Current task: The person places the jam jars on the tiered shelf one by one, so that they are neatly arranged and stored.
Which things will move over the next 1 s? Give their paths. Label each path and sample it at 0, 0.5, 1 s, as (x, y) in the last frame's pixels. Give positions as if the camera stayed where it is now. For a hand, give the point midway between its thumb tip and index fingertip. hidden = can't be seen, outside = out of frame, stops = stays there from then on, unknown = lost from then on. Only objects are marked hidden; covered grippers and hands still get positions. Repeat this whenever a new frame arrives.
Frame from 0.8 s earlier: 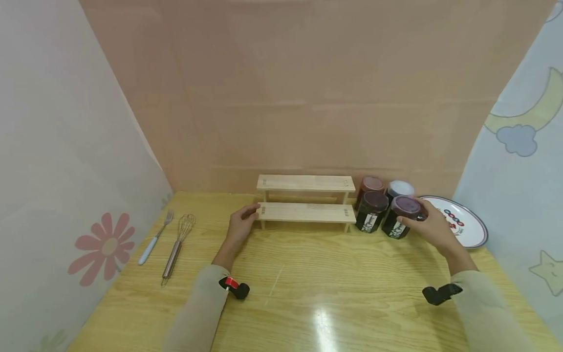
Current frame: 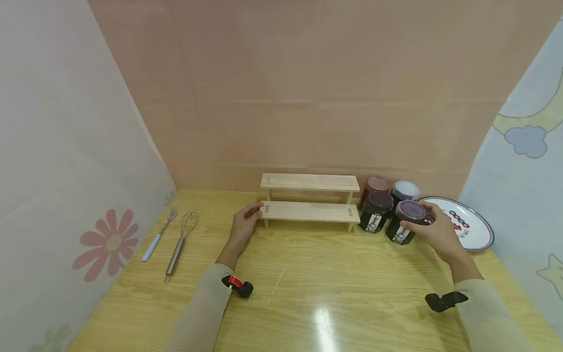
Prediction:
dark jam jar with purple lid: (406, 222) (413, 212) (385, 187)
right hand: (418, 215) (428, 202) (398, 173)

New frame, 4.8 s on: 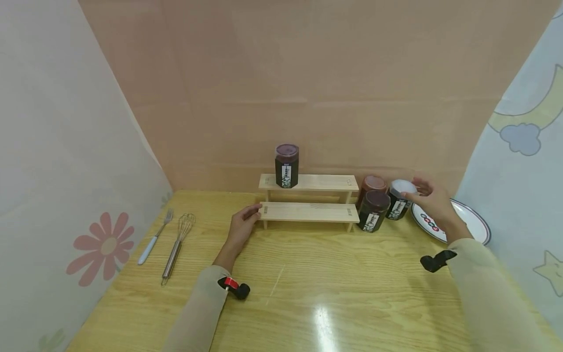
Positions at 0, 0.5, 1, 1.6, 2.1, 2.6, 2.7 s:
dark jam jar with white lid: (398, 199) (400, 199) (401, 201) (411, 193) (407, 177) (383, 170) (379, 169)
right hand: (416, 185) (409, 188) (411, 189) (423, 181) (420, 163) (397, 155) (392, 155)

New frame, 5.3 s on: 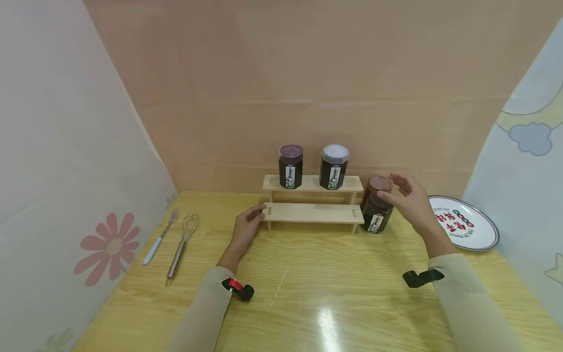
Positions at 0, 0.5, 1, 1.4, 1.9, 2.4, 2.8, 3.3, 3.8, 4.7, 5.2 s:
dark jam jar with dark brown lid: (376, 213) (377, 213) (377, 212) (378, 213) (386, 210) (373, 200) (348, 201) (324, 203) (310, 203) (304, 202) (292, 199)
right hand: (392, 182) (390, 201) (387, 203) (389, 204) (396, 200) (382, 190) (353, 190) (329, 193) (314, 194) (314, 197) (301, 194)

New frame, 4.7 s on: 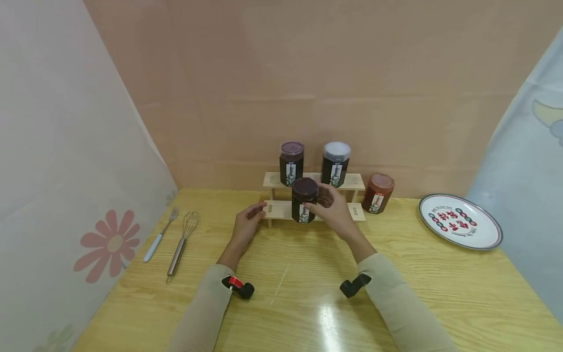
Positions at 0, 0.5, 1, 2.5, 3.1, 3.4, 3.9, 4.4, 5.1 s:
dark jam jar with dark brown lid: (304, 200) (293, 197) stops
red jam jar: (377, 194) (377, 194) (377, 194) (377, 194) (378, 194) (379, 193) (381, 195) (387, 193) (360, 201)
right hand: (314, 195) (302, 192) (299, 190) (399, 179) (392, 184) (390, 184) (393, 184) (397, 182) (369, 190)

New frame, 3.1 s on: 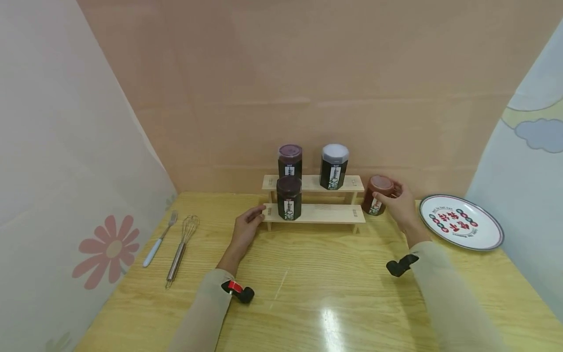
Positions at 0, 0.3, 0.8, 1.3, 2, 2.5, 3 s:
red jam jar: (376, 196) (377, 195) (379, 196) (384, 194) (357, 203) (339, 204) (337, 204)
right hand: (391, 185) (390, 186) (392, 185) (396, 184) (368, 192) (348, 195) (347, 193)

